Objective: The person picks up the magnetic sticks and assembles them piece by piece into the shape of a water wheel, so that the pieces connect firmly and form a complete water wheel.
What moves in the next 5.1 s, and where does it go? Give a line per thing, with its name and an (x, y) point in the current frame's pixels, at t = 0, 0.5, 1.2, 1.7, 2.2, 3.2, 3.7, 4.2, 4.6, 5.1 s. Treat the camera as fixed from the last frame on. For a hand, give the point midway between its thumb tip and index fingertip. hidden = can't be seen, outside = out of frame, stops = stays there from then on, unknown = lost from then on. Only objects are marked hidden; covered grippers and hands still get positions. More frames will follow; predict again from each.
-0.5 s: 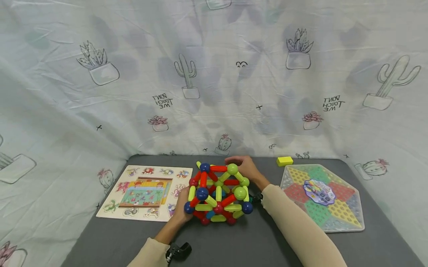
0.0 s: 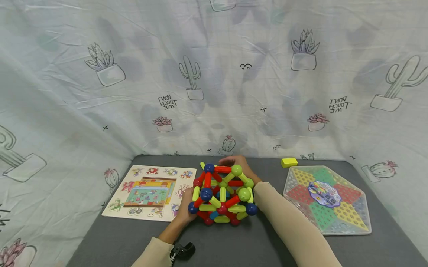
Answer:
magnetic stick-and-ball wheel structure: (222, 195) (222, 194) (223, 193) (223, 193) (223, 193) (226, 195) (236, 198) stops
lime green magnetic stick: hidden hidden (262, 183) (254, 194) (245, 202) (249, 203) (261, 208) stops

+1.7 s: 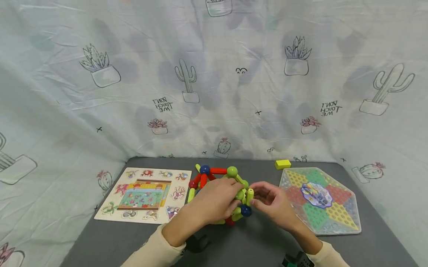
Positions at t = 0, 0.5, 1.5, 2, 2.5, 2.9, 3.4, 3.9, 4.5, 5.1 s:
magnetic stick-and-ball wheel structure: (219, 196) (219, 195) (221, 197) (232, 200) stops
lime green magnetic stick: (249, 197) (241, 204) (244, 205) (256, 210) stops
lime green magnetic stick: hidden hidden hidden (207, 174) (207, 174) (206, 173) (206, 172) (223, 177) (235, 197) (234, 197)
left hand: (241, 198) (237, 198) (202, 197) (210, 192) (202, 168) (209, 179) (205, 174) (221, 178) (240, 202) (226, 189)
right hand: (248, 196) (238, 204) (240, 200) (249, 204) unknown

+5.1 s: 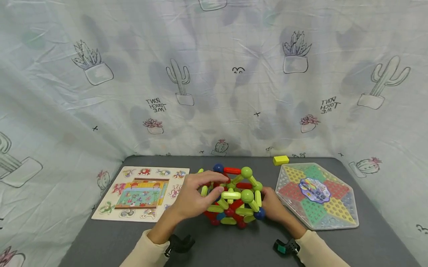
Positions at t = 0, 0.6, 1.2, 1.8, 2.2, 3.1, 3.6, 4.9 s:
lime green magnetic stick: (200, 172) (200, 172) hidden hidden hidden (249, 185) (244, 189) hidden
left hand: (223, 187) (195, 173) (209, 183) unknown

